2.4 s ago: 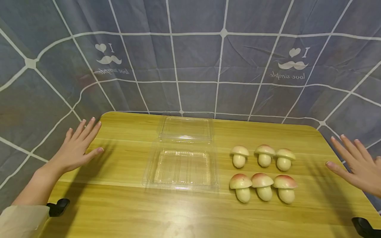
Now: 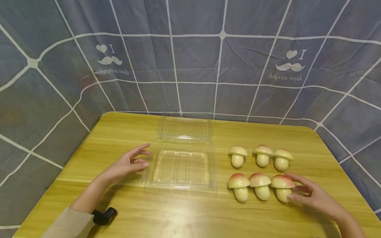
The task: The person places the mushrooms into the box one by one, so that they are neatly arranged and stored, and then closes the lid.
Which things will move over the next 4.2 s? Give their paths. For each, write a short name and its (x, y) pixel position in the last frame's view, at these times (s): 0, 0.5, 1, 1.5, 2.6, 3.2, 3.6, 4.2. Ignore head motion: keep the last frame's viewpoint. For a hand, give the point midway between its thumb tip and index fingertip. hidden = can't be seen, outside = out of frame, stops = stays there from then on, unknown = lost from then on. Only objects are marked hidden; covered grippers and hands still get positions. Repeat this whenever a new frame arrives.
cream mushroom with red-tinted cap: (283, 187) (283, 187) (283, 186) (287, 181) (259, 159) (237, 148) (214, 141) (189, 143)
right hand: (287, 185) (283, 184) (284, 184) (288, 178) (259, 156) (235, 143) (212, 139) (186, 141)

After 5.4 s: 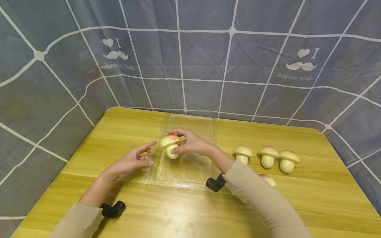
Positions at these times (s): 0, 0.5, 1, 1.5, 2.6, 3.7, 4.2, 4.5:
cream mushroom with red-tinted cap: (171, 145) (169, 147) (169, 151) stops
right hand: (167, 143) (165, 146) (164, 149) (165, 152) (165, 149) (179, 145) (203, 142) (224, 145)

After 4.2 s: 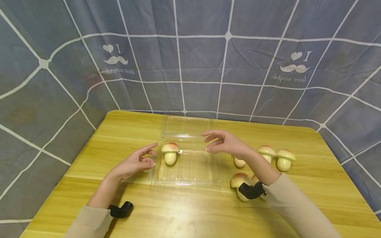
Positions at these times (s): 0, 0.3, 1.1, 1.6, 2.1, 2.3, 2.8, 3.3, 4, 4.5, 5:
cream mushroom with red-tinted cap: (263, 181) (263, 181) (263, 181) (263, 181) (264, 183) (265, 183) (266, 184) (266, 184) (267, 174) (253, 160) (230, 150)
right hand: (202, 143) (223, 146) (266, 172) (269, 178) (264, 183) (265, 183) (265, 182) (264, 182) (265, 170) (252, 158) (228, 147)

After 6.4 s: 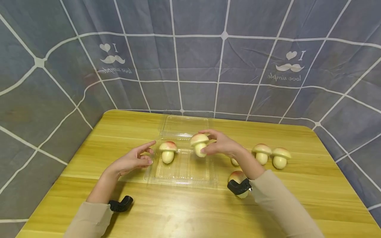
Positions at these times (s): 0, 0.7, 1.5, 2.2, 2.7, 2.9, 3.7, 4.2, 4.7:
cream mushroom with red-tinted cap: (200, 144) (189, 148) (187, 151) stops
right hand: (198, 143) (186, 146) (184, 149) (184, 151) (184, 151) (183, 151) (185, 150) (191, 146) (200, 146)

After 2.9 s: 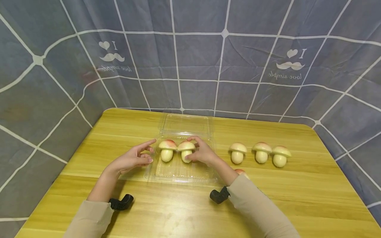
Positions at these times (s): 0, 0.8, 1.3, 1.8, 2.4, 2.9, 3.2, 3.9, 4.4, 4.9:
cream mushroom with red-tinted cap: (242, 173) (242, 173) (242, 173) (242, 173) (242, 173) (242, 173) (242, 173) (242, 173) (242, 173) (247, 186)
right hand: (184, 150) (185, 148) (191, 145) (200, 144) (219, 147) (233, 158) (240, 161) (246, 167) (244, 174) (241, 176)

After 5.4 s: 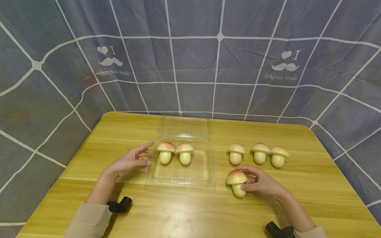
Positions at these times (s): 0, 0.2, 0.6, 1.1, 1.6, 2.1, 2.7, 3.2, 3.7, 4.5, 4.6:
cream mushroom with red-tinted cap: (238, 182) (238, 183) (237, 182) (235, 177) (231, 171) (228, 165) (221, 160) (215, 152) (207, 148) (202, 149) (202, 149)
right hand: (236, 179) (236, 179) (236, 178) (234, 173) (232, 166) (228, 161) (222, 156) (215, 148) (207, 144) (200, 146) (200, 146)

